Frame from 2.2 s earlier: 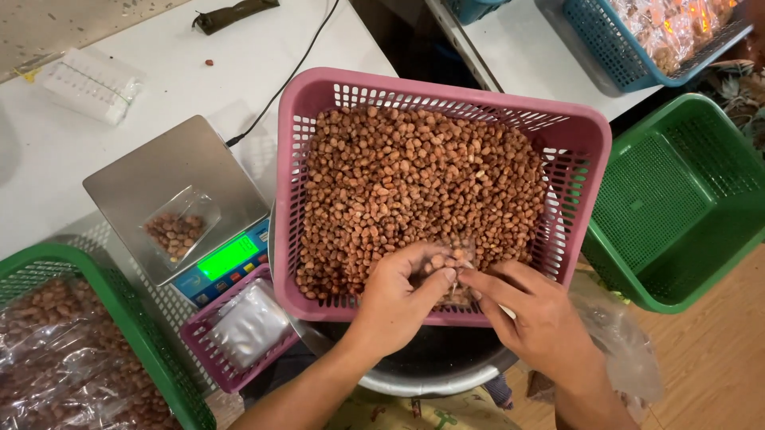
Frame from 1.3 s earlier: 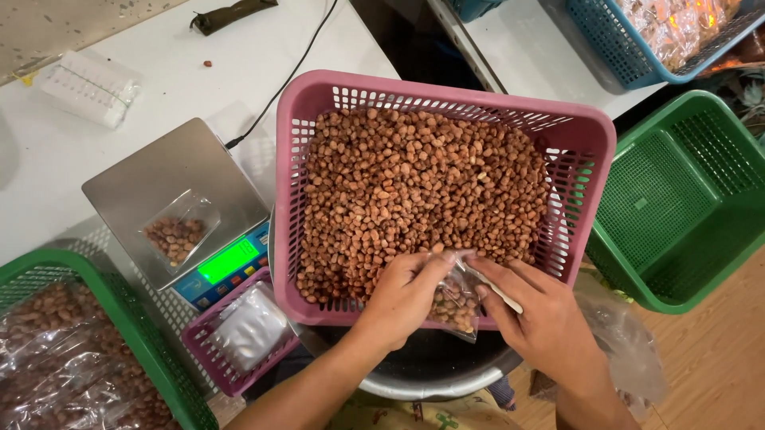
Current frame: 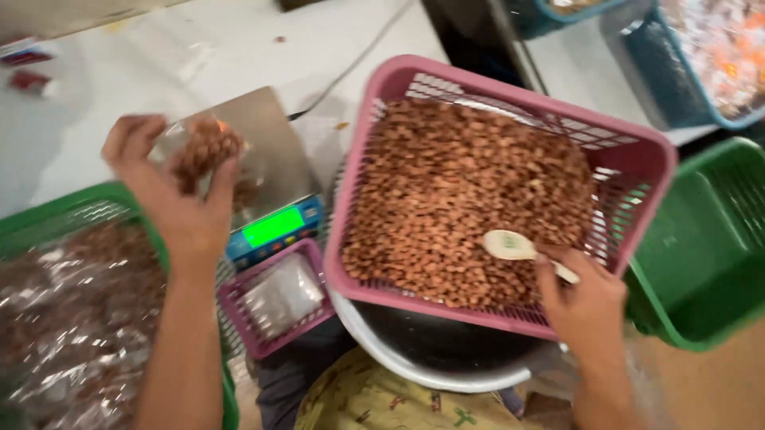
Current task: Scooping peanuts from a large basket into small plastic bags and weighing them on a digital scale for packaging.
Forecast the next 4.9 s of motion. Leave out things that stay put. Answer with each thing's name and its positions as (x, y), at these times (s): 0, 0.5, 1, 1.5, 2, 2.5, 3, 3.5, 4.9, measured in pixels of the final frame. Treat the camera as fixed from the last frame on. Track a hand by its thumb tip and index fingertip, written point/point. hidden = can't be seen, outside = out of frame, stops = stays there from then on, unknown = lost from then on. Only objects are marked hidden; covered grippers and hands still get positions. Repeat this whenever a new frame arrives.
white plastic spoon: (526, 252) (530, 251) (584, 232) (586, 241) (564, 241) (518, 244) (517, 243) (519, 244) (541, 252)
small clear bag of peanuts: (244, 191) (244, 191) (244, 191) (244, 191) (227, 189) (325, 195) (424, 245) (432, 251) (449, 268)
small clear bag of peanuts: (203, 149) (425, 239) (470, 265) (451, 276) (226, 159) (233, 194) stops
left hand: (230, 160)/(169, 125) (438, 274)/(421, 190) (477, 292)/(478, 217) (439, 263)/(448, 253) (240, 147)/(225, 144) (337, 214)/(262, 136) (434, 268)/(414, 190) (441, 279)/(436, 211) (461, 292)/(459, 231)
right hand: (547, 259)/(546, 252) (548, 253)/(540, 247) (607, 247)/(598, 240) (616, 251)/(606, 244) (588, 248)/(586, 237) (535, 250)/(530, 243) (532, 245)/(523, 242) (537, 242)/(528, 239) (557, 258)/(547, 253)

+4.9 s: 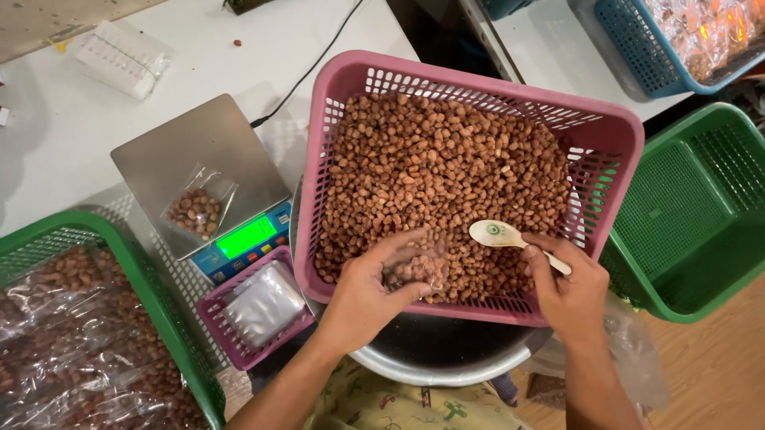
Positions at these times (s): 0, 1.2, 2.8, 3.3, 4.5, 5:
white plastic spoon: (515, 240) (543, 227) hidden (538, 241) (540, 234) (515, 227)
small clear bag of peanuts: (417, 266) (422, 279) (197, 210) stops
small clear bag of peanuts: (197, 207) (197, 207) outside hidden hidden hidden
small clear bag of peanuts: hidden hidden hidden hidden (442, 242) (462, 229)
left hand: (431, 290)/(425, 228) (417, 277)/(427, 245) (12, 338)/outside (276, 313)/(268, 309) (435, 233)/(429, 227) (469, 263)/(468, 220)
right hand: (531, 246)/(521, 240) (581, 251)/(565, 234) unknown

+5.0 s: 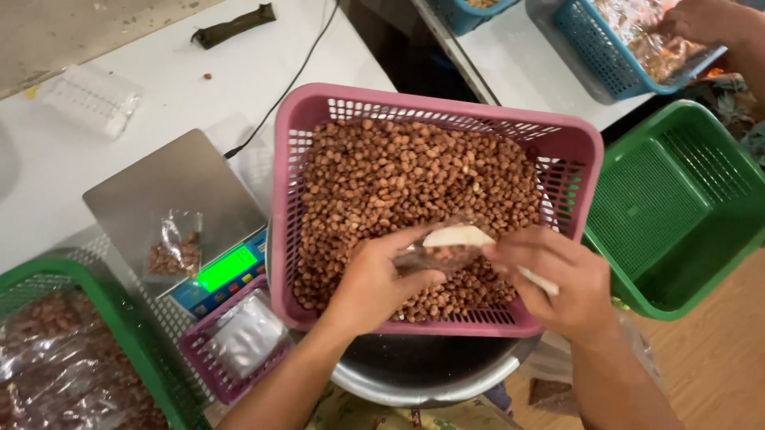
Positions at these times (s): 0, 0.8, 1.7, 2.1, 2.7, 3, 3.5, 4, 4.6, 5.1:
white plastic spoon: (484, 246) (537, 220) (514, 214) (506, 219) (503, 247) (490, 245) (479, 240) (527, 253) (544, 239) (522, 231)
small clear bag of peanuts: (174, 248) (174, 248) (44, 362) outside hidden hidden hidden hidden hidden hidden
small clear bag of peanuts: (435, 250) (314, 289) (168, 249) stops
small clear bag of peanuts: hidden hidden hidden hidden hidden (251, 344) (316, 299) (421, 269) (435, 273) (303, 288)
left hand: (444, 284)/(441, 240) (298, 276)/(314, 279) outside (15, 392)/outside (264, 342)/(256, 345) (269, 356)/(231, 377) (303, 314)/(311, 308) (413, 254)/(412, 254) (446, 299)/(439, 273) (280, 277)/(293, 281)
right hand: (502, 253)/(489, 254) (565, 239)/(561, 224) (536, 215)/(540, 206) (524, 219)/(529, 210) (517, 247)/(518, 237) (501, 244)/(497, 239) (496, 235)/(485, 235) (544, 242)/(533, 238) (572, 264)/(559, 257) (546, 240)/(537, 228)

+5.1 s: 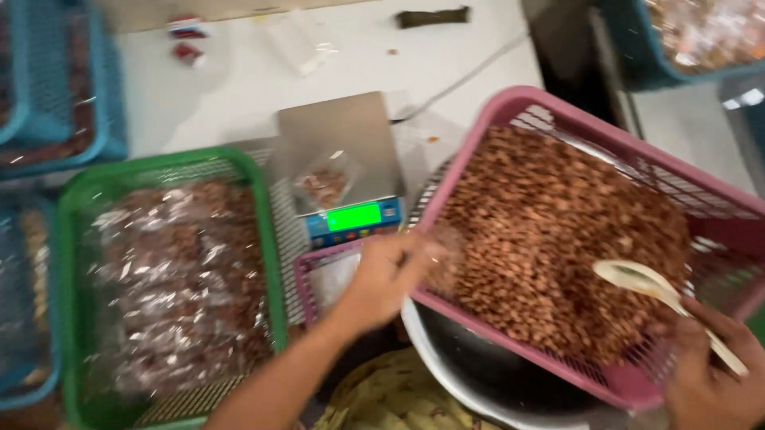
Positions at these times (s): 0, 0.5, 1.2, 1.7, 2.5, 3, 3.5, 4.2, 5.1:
white plastic spoon: (663, 295) (641, 292) (602, 286) (613, 289) (656, 279) (632, 294) (590, 289) (601, 300) (651, 290)
small clear bag of peanuts: (325, 182) (325, 182) (443, 224) (517, 274) (520, 291) (337, 158) (339, 174) stops
small clear bag of peanuts: (440, 258) (335, 149) (330, 182) (330, 182) (330, 182) (333, 180) (430, 220) (518, 269) (527, 294)
left hand: (430, 240)/(434, 248) (343, 151)/(338, 133) (457, 256)/(431, 173) (523, 309)/(528, 237) (524, 289)/(529, 274) (342, 146)/(337, 150) (433, 233)/(398, 147) (527, 295)/(525, 229) (535, 307)/(542, 266)
right hand: (690, 314)/(683, 299) (665, 300)/(663, 290) (619, 296)/(613, 288) (637, 296)/(624, 292) (689, 303)/(680, 296) (653, 298)/(652, 292) (613, 296)/(606, 287) (619, 302)/(608, 296) (675, 311)/(669, 307)

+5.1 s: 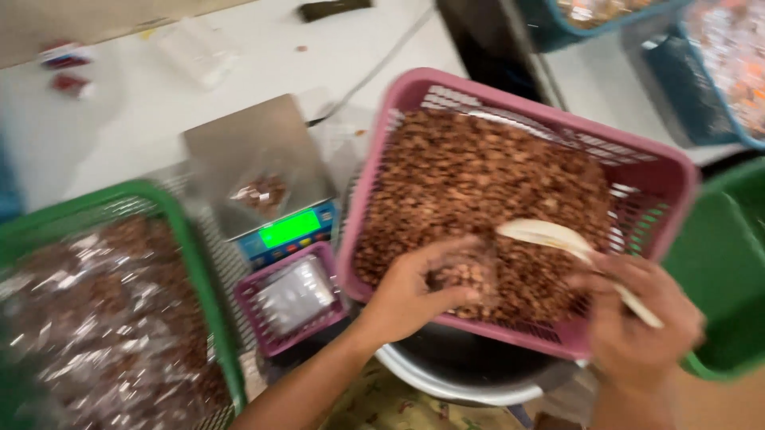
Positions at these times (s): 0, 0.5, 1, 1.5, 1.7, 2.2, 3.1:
white plastic spoon: (577, 251) (572, 252) (569, 234) (563, 233) (567, 243) (561, 267) (546, 248)
small clear bag of peanuts: (262, 191) (272, 191) (64, 255) (88, 291) (84, 280) hidden hidden
small clear bag of peanuts: (464, 278) (274, 166) (265, 193) stops
left hand: (472, 290)/(475, 247) (287, 150)/(278, 167) (71, 245)/(73, 233) (129, 282)/(103, 281) (137, 271)/(99, 277) (302, 310)/(297, 309) (430, 256)/(441, 249)
right hand: (601, 267)/(595, 264) (594, 257)/(594, 249) (597, 252)/(602, 231) (588, 249)/(587, 226) (589, 251)/(587, 241) (580, 267)/(583, 263) (563, 243)/(549, 243)

